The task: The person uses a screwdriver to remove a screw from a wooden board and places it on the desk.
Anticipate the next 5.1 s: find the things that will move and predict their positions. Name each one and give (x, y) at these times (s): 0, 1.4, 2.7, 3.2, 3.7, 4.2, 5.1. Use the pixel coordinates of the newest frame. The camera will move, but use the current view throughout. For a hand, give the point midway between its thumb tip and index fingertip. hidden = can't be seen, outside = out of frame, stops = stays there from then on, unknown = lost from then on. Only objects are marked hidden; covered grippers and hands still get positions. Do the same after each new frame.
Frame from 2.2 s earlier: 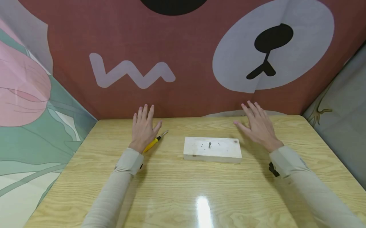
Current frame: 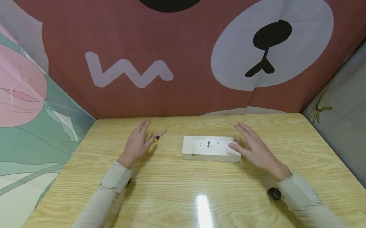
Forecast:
yellow-handled screwdriver: (156, 139) (156, 139) (156, 140) (158, 139) (160, 136) (161, 134) (164, 129)
left hand: (154, 128) (156, 138) (152, 143) (155, 141) (157, 138) (159, 136) (164, 130)
right hand: (234, 134) (228, 147) (229, 147) unknown

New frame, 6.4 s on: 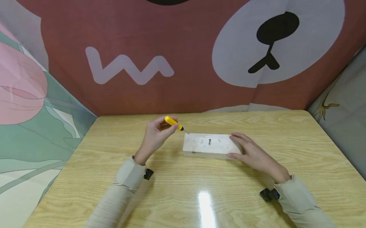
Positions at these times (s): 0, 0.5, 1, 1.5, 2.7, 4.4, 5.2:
yellow-handled screwdriver: (176, 125) (184, 120) (194, 121) (203, 123) (210, 125) (210, 125) (213, 125)
left hand: (180, 123) (187, 117) (197, 117) (207, 119) (214, 121) stops

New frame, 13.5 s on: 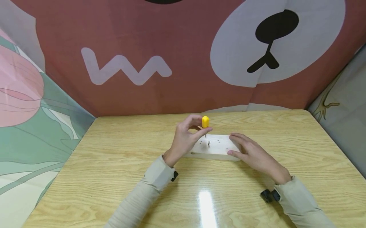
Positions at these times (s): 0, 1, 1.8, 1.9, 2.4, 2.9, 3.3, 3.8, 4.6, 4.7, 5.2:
yellow-handled screwdriver: (206, 126) (192, 128) (180, 126) (178, 126) (172, 126) (168, 127) (166, 128) (166, 128) (163, 130) (162, 131) (161, 133)
small metal screw: (209, 144) (209, 144) (207, 143) (207, 143) (206, 142) (208, 139) (215, 139) (228, 137) (247, 139) (249, 139) (254, 141)
left hand: (210, 126) (197, 128) (184, 126) (182, 126) (175, 126) (169, 128) (167, 130) (166, 130) (162, 133) stops
right hand: (230, 144) (214, 142) (208, 144) (208, 145) (208, 143) (210, 141) (217, 141) (229, 140) (249, 142) (251, 143) (258, 145)

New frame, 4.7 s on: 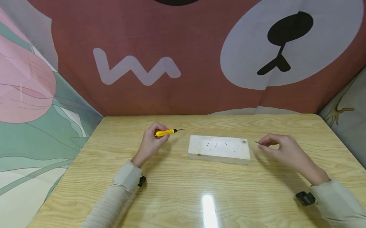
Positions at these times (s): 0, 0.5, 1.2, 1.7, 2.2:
small metal screw: (258, 142) (263, 145) (265, 147) (264, 149) hidden
right hand: (260, 146) (267, 149) (270, 150) (271, 151) unknown

